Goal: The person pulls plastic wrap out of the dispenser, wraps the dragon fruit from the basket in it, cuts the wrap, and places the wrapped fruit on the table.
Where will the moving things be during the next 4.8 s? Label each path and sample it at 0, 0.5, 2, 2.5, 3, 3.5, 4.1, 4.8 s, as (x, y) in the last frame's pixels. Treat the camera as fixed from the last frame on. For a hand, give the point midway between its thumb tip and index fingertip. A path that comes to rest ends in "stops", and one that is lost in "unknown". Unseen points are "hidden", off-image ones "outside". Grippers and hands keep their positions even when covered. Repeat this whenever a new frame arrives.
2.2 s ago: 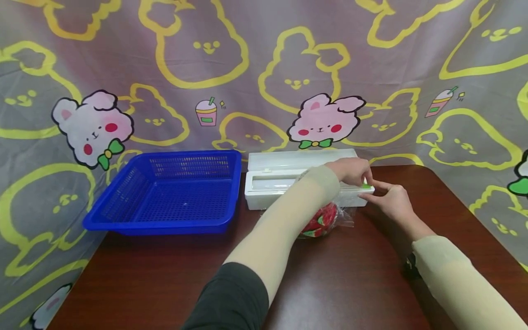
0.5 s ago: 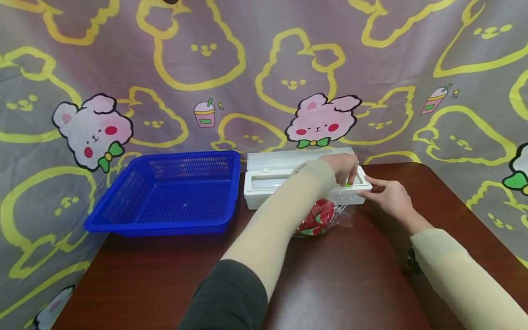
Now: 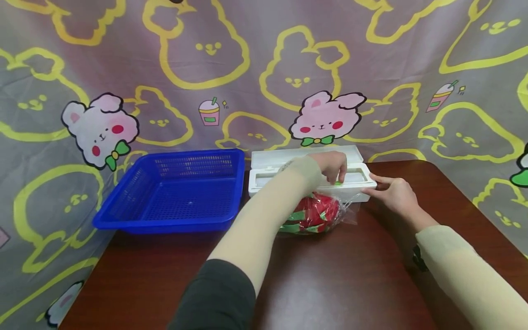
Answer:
small green sliding cutter: (337, 183) (321, 184) (297, 188) (288, 187) (281, 187) (278, 186) (274, 186) (259, 187)
left hand: (336, 184) (318, 185) (294, 187) (286, 187) (278, 187) (275, 186) (271, 187) (255, 188)

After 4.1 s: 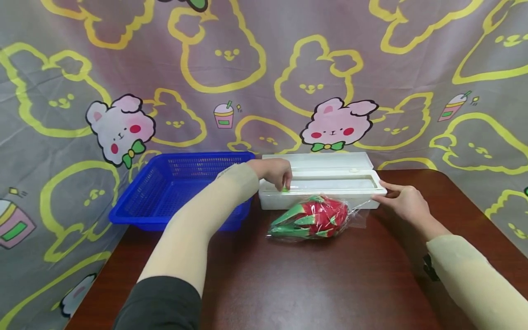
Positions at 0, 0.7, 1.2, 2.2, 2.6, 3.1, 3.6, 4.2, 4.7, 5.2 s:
small green sliding cutter: (285, 189) (269, 190) (265, 189) stops
left hand: (281, 190) (266, 190) (261, 189) (272, 186) (294, 195) (289, 195) (278, 193) (271, 196) (269, 197) (274, 196)
right hand: (377, 190) (378, 190) (377, 190) (379, 190) (381, 188) (374, 203) (373, 200) stops

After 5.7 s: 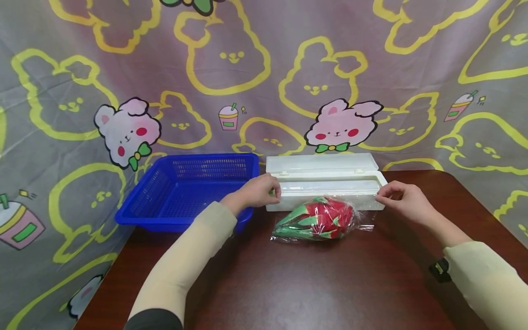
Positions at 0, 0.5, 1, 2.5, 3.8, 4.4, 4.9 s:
left hand: (278, 201) (282, 198) (283, 199) (309, 215) (322, 197) (318, 192) (320, 207)
right hand: (379, 199) (376, 197) (374, 194) (338, 212) (337, 201) (335, 201) (326, 204)

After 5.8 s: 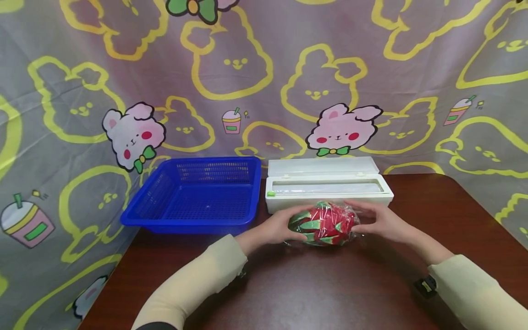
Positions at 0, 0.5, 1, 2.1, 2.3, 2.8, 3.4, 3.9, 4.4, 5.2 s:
left hand: (312, 222) (312, 223) (311, 227) (320, 224) (321, 223) (320, 224) (320, 224) (319, 223) (321, 223) (298, 235)
right hand: (348, 216) (350, 220) (352, 218) (360, 224) (360, 223) (359, 225) (362, 221) (358, 223) (340, 220) (336, 225)

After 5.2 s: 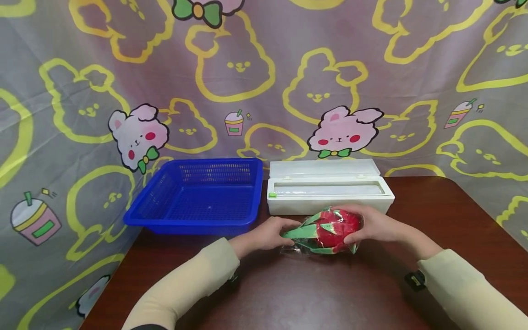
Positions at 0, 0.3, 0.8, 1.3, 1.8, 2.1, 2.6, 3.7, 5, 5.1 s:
left hand: (299, 235) (296, 239) (296, 239) (294, 233) (290, 231) (287, 228) (291, 219) (296, 226) (299, 230) (298, 230)
right hand: (337, 226) (337, 226) (337, 225) (342, 222) (344, 221) (345, 222) (347, 223) (346, 224) (337, 221) (336, 220)

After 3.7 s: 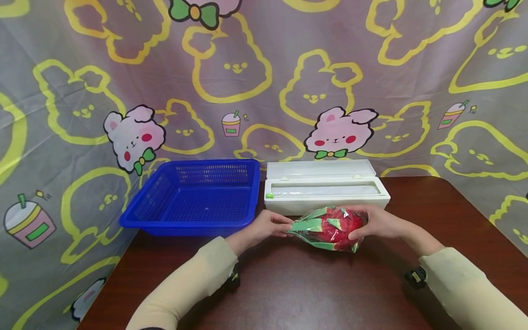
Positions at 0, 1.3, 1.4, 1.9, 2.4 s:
right hand: (342, 224) (334, 221) (333, 220) (335, 224) (338, 214)

